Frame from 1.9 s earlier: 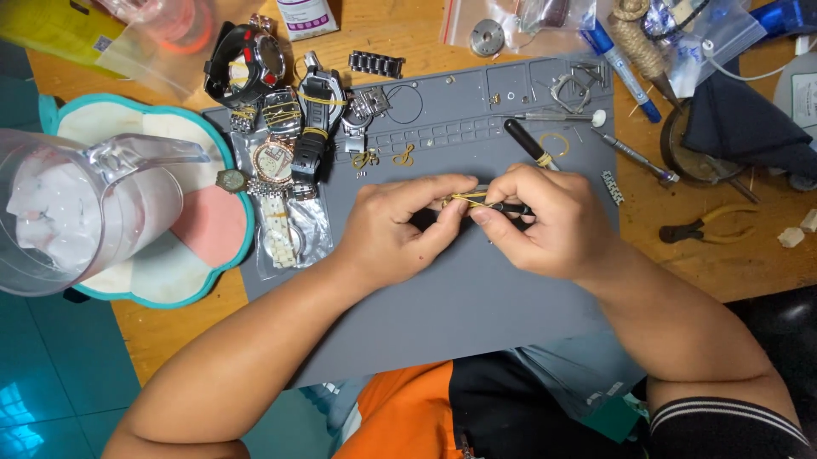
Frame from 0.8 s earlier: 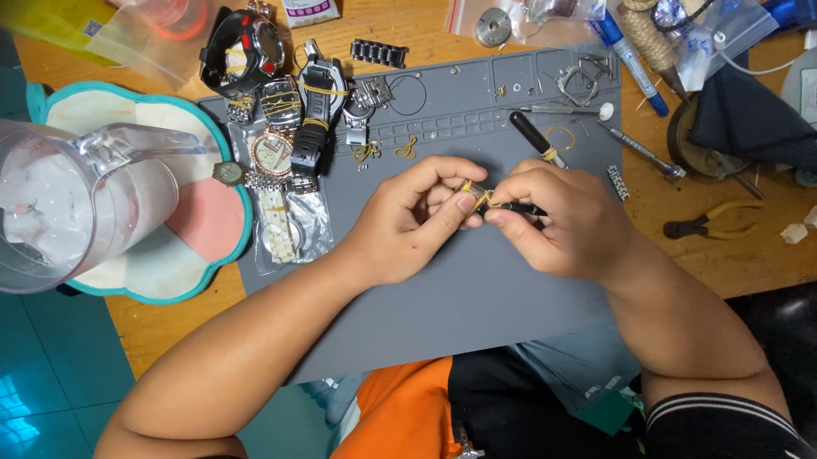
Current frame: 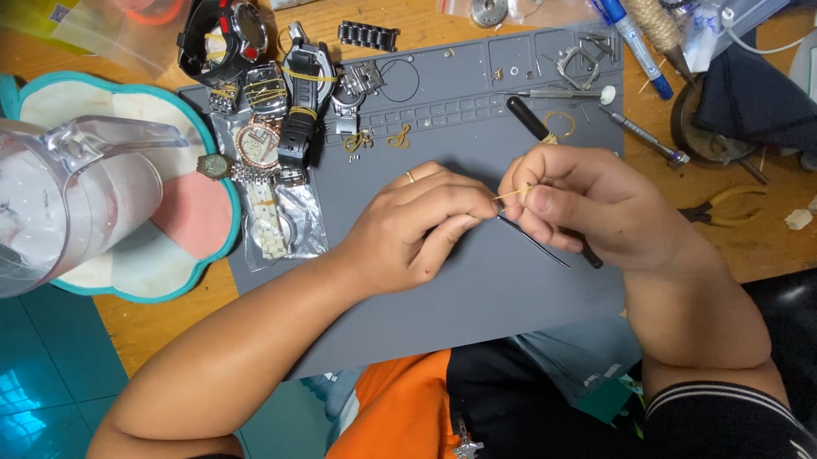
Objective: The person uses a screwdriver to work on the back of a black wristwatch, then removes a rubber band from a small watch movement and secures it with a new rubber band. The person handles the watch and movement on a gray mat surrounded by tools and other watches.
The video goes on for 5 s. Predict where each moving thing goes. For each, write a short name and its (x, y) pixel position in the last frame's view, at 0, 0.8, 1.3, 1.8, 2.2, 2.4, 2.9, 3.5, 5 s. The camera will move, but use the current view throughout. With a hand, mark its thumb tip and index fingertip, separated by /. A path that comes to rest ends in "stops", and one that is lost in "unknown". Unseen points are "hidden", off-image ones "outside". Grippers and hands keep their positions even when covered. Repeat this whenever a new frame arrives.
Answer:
small rectangular silver watch case: hidden (463, 194) (449, 164) (453, 166) (453, 164) (453, 164) (459, 177) (456, 170) (429, 162)
black-handled screwdriver: (574, 240) (544, 200) (530, 181) (593, 174) stops
yellow rubber band: (511, 194) (487, 193) (459, 167) (468, 167) (468, 177) (467, 197) (480, 200) (471, 208) (442, 197)
yellow rubber band: hidden (452, 195) (438, 161) (444, 163) (444, 159) (444, 158) (453, 173) (448, 165) (420, 145)
left hand: (472, 212)/(490, 211) (465, 194)/(477, 189) (451, 177)/(456, 153) (457, 178)/(464, 155) (454, 175)/(462, 153) (455, 173)/(462, 152) (465, 187)/(474, 167) (465, 181)/(467, 159) (432, 153)/(435, 138)
right hand: (532, 196)/(519, 217) (508, 200)/(490, 197) (493, 189)/(504, 158) (467, 173)/(469, 169) (486, 180)/(489, 186) (490, 204)/(484, 207) (478, 211)/(487, 205) (483, 237)/(495, 244) (457, 212)/(448, 219)

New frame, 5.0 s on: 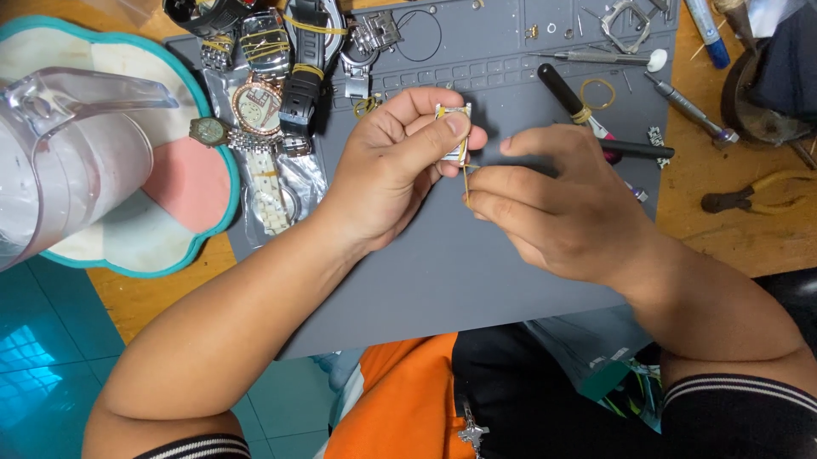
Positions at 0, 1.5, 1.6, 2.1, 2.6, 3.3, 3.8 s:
small rectangular silver watch case: (453, 134) (503, 183) (503, 185) (500, 193) (504, 205) (505, 215) (504, 205)
yellow rubber band: (466, 175) (542, 150) (542, 162) (520, 189) (520, 205) (528, 216) (550, 201)
yellow rubber band: (443, 113) (496, 179) (494, 179) (491, 180) (495, 192) (496, 204) (492, 192)
left hand: (458, 123)/(461, 105) (511, 197)/(513, 177) (511, 196)/(514, 173) (501, 199)/(512, 180) (502, 216)/(507, 185) (510, 231)/(522, 197) (506, 218)/(516, 184)
right hand: (482, 192)/(471, 199) (618, 133)/(599, 108) (608, 129)/(597, 116) (540, 177)/(539, 174) (521, 204)/(517, 207) (551, 210)/(554, 228) (601, 197)/(584, 215)

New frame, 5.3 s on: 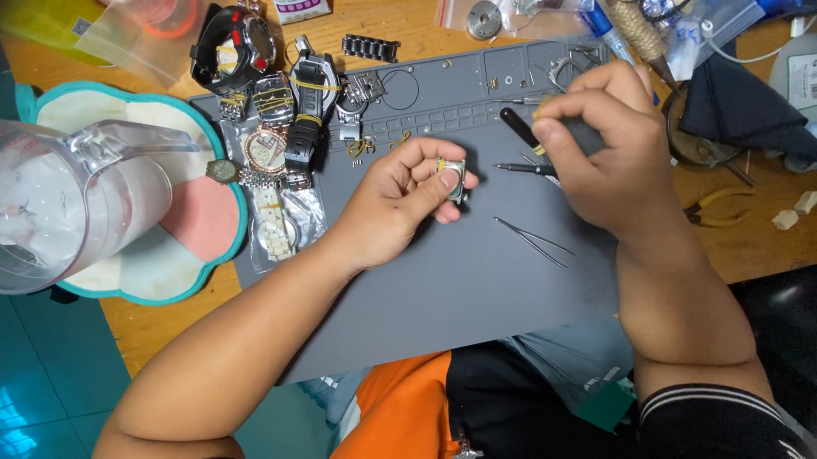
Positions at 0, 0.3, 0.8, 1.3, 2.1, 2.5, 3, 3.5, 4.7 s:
small rectangular silver watch case: (452, 179) (445, 156) (441, 161) (445, 170) (452, 155) (448, 160) (449, 166) (448, 167) (456, 180)
black-handled screwdriver: (536, 170) (536, 170) (536, 170) (536, 170) (498, 173) (481, 174) (473, 172) (469, 172) (506, 187)
yellow rubber band: (540, 112) (496, 123) (483, 134) stops
yellow rubber band: (442, 166) (431, 149) (426, 160) (454, 179) (463, 158) (458, 159) (458, 163) (458, 163) (466, 182)
left hand: (453, 177)/(463, 160) (430, 157)/(445, 131) (446, 171)/(440, 150) (443, 169)/(435, 161) (452, 176)/(452, 126) (454, 177)/(454, 132) (461, 185)/(464, 144) (460, 185)/(465, 146) (457, 188)/(474, 160)
right hand: (546, 120)/(540, 124) (518, 123)/(509, 127) (516, 126)/(512, 99) (509, 156)/(502, 137) (528, 155)/(516, 139) (491, 180)/(476, 164) (481, 177)/(472, 165) (483, 172)/(473, 166) (480, 188)/(485, 188)

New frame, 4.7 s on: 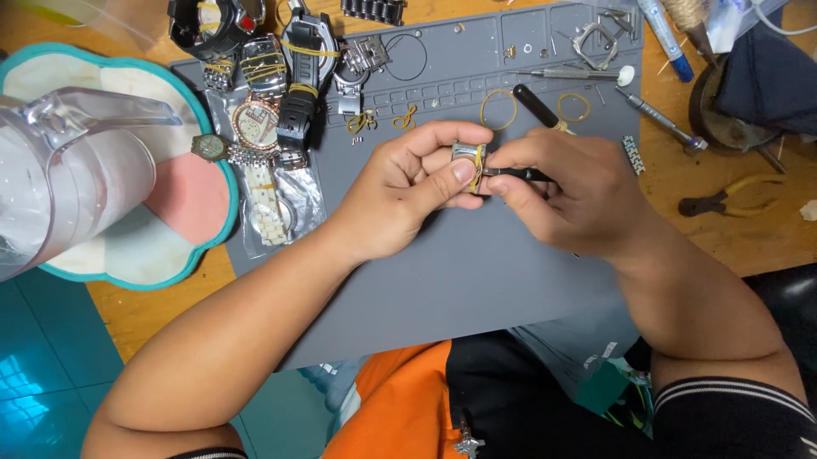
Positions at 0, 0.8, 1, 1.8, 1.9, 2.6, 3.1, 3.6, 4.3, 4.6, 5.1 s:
small rectangular silver watch case: (468, 163) (459, 171) (450, 154) (463, 168) (462, 168) (458, 169) (466, 187) (478, 188) (472, 192) stops
black-handled screwdriver: (526, 173) (517, 182) (543, 158) (592, 149) stops
yellow rubber band: (479, 166) (477, 180) (474, 154) hidden hidden (475, 175) (493, 189) (493, 186) (496, 181) (498, 179) (496, 186)
left hand: (469, 172)/(489, 141) (465, 172)/(478, 165) (465, 161)/(469, 156) (480, 176)/(475, 173) (479, 175)/(474, 171) (465, 163)/(457, 164) (477, 188)/(479, 192) (490, 201)/(497, 187) (478, 194)/(479, 191) (474, 191)/(473, 191) (484, 198)/(478, 194)
right hand: (494, 172)/(500, 172) (496, 178)/(495, 175) (524, 153)/(525, 149) (479, 179)/(495, 181) (483, 173)/(492, 179) (487, 193)/(496, 202) (503, 196)/(511, 201) (510, 193)/(515, 205) (515, 171)/(511, 184) (517, 169)/(516, 184) (516, 183)/(513, 188)

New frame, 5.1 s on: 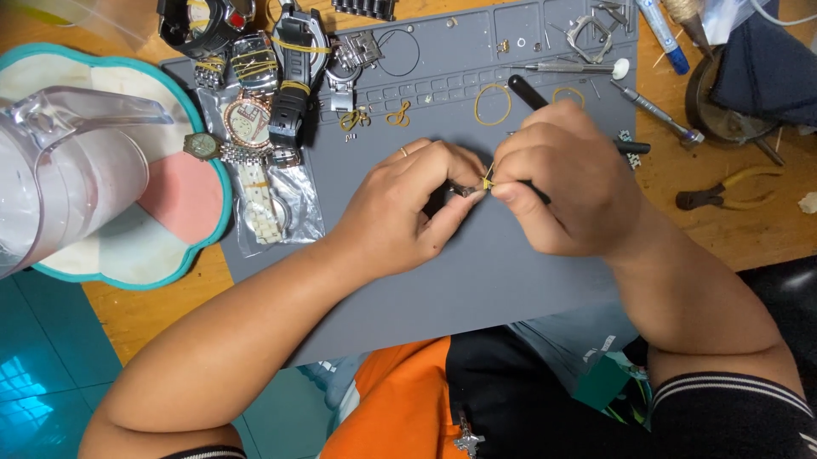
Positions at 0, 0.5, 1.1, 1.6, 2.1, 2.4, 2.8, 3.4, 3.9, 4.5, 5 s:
small rectangular silver watch case: (466, 189) (466, 168) (472, 180) (473, 187) (466, 176) (470, 178) (462, 166) (452, 158) (446, 150) (444, 140) (460, 156)
yellow rubber band: (488, 180) (476, 167) (484, 179) (490, 191) (482, 180) (482, 181) (476, 180) (471, 179) (468, 180) (462, 147) (478, 156)
left hand: (476, 192)/(469, 188) (473, 190)/(465, 169) (479, 202)/(473, 179) (483, 200)/(473, 184) (471, 196)/(473, 171) (479, 195)/(493, 167) (465, 177)/(476, 146) (459, 157)/(464, 129) (449, 142)/(453, 118) (449, 148)/(443, 123) (463, 176)/(445, 168)
right hand: (507, 176)/(505, 182) (495, 174)/(495, 179) (501, 144)/(486, 151) (513, 191)/(513, 205) (506, 220)/(502, 224) (491, 201)/(489, 217) (492, 192)/(489, 208) (480, 202)/(473, 217) (478, 210)/(471, 224) (508, 184)/(480, 164) (507, 175)/(508, 168)

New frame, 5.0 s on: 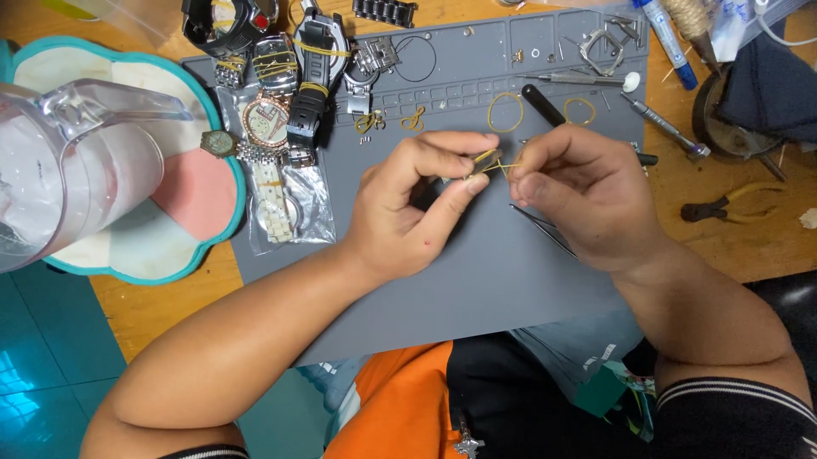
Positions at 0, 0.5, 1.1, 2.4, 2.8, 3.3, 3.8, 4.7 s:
small rectangular silver watch case: (477, 162) (461, 168) (456, 161) (483, 191) (472, 173) (476, 168) (493, 197) (484, 192)
yellow rubber band: (494, 163) (485, 169) (476, 166) (513, 186) (497, 183) (491, 174) (519, 191) (498, 185)
left hand: (479, 182)/(463, 174) (474, 173)/(457, 157) (470, 162)/(452, 150) (486, 192)/(494, 175) (476, 170)/(487, 154) (480, 165)/(487, 145) (494, 209)/(508, 191) (486, 189)/(498, 179)
right hand: (520, 183)/(521, 176) (506, 186)/(509, 193) (495, 192)/(495, 194) (549, 164)/(549, 146) (500, 191)/(499, 187) (508, 207)/(498, 209) (553, 173)/(539, 184) (542, 162)/(516, 177)

